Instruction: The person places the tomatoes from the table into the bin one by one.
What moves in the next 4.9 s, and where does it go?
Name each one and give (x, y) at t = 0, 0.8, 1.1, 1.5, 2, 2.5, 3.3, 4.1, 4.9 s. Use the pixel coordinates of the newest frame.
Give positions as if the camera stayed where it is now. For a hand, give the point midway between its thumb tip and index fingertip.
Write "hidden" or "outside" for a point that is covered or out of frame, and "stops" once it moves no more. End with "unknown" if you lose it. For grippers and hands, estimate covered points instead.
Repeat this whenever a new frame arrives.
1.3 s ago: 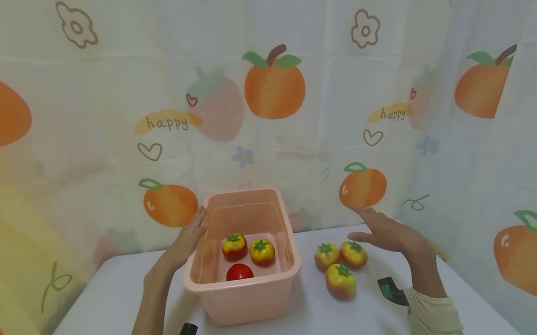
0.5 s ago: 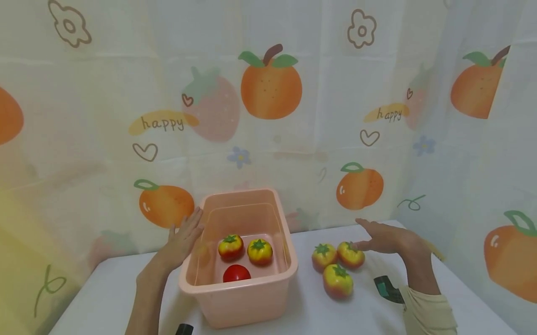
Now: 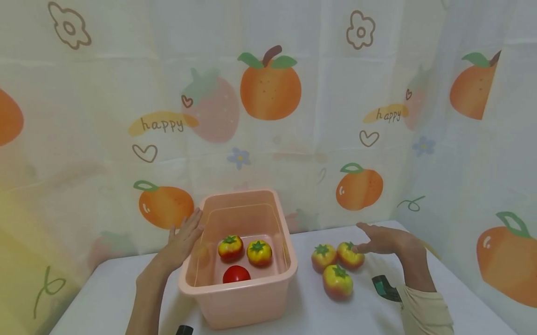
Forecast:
yellow-red tomato: (351, 255) (351, 255) (351, 255) (351, 255) (350, 255) (349, 254) (357, 248) (345, 228) (322, 214)
right hand: (350, 238) (348, 246) (347, 249) (347, 252) (345, 254) (346, 257) (353, 248) (338, 235) (314, 213)

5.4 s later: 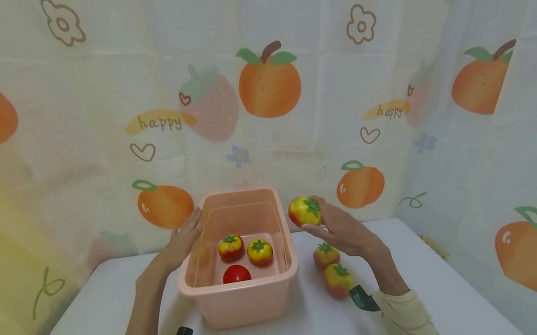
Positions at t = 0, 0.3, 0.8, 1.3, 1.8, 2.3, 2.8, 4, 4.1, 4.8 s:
yellow-red tomato: (305, 212) (291, 218) (250, 271) stops
yellow-red tomato: (339, 281) (339, 281) (339, 281) (339, 281) (339, 281) (339, 281) (339, 281) (338, 279) (338, 279) (337, 267)
right hand: (297, 213) (285, 218) (272, 226) (289, 225) (318, 240) (327, 259) (324, 267) (325, 274) (325, 275) (331, 265)

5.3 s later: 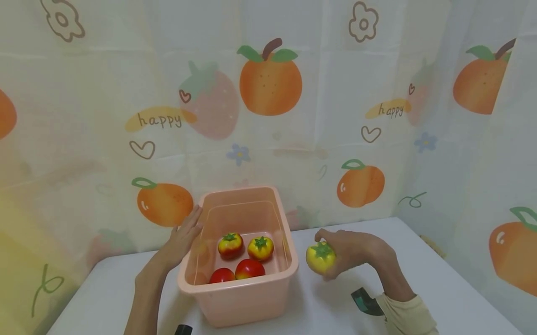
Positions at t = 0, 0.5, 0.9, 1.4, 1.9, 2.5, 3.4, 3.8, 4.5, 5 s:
yellow-red tomato: (321, 258) (316, 249) (308, 231) (263, 241) (267, 251) stops
right hand: (317, 265) (309, 257) (297, 236) (276, 225) (282, 232) (296, 231) (320, 244) (323, 249) (324, 249) (324, 257)

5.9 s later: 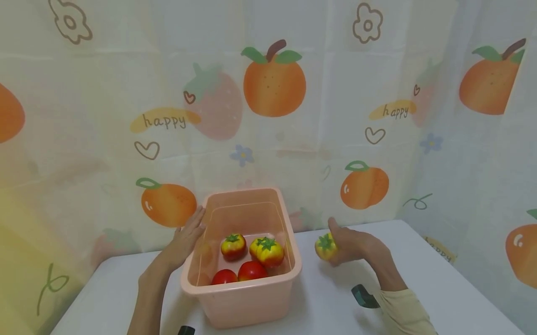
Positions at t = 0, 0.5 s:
yellow-red tomato: (327, 247) (320, 220)
right hand: (325, 241) (316, 223)

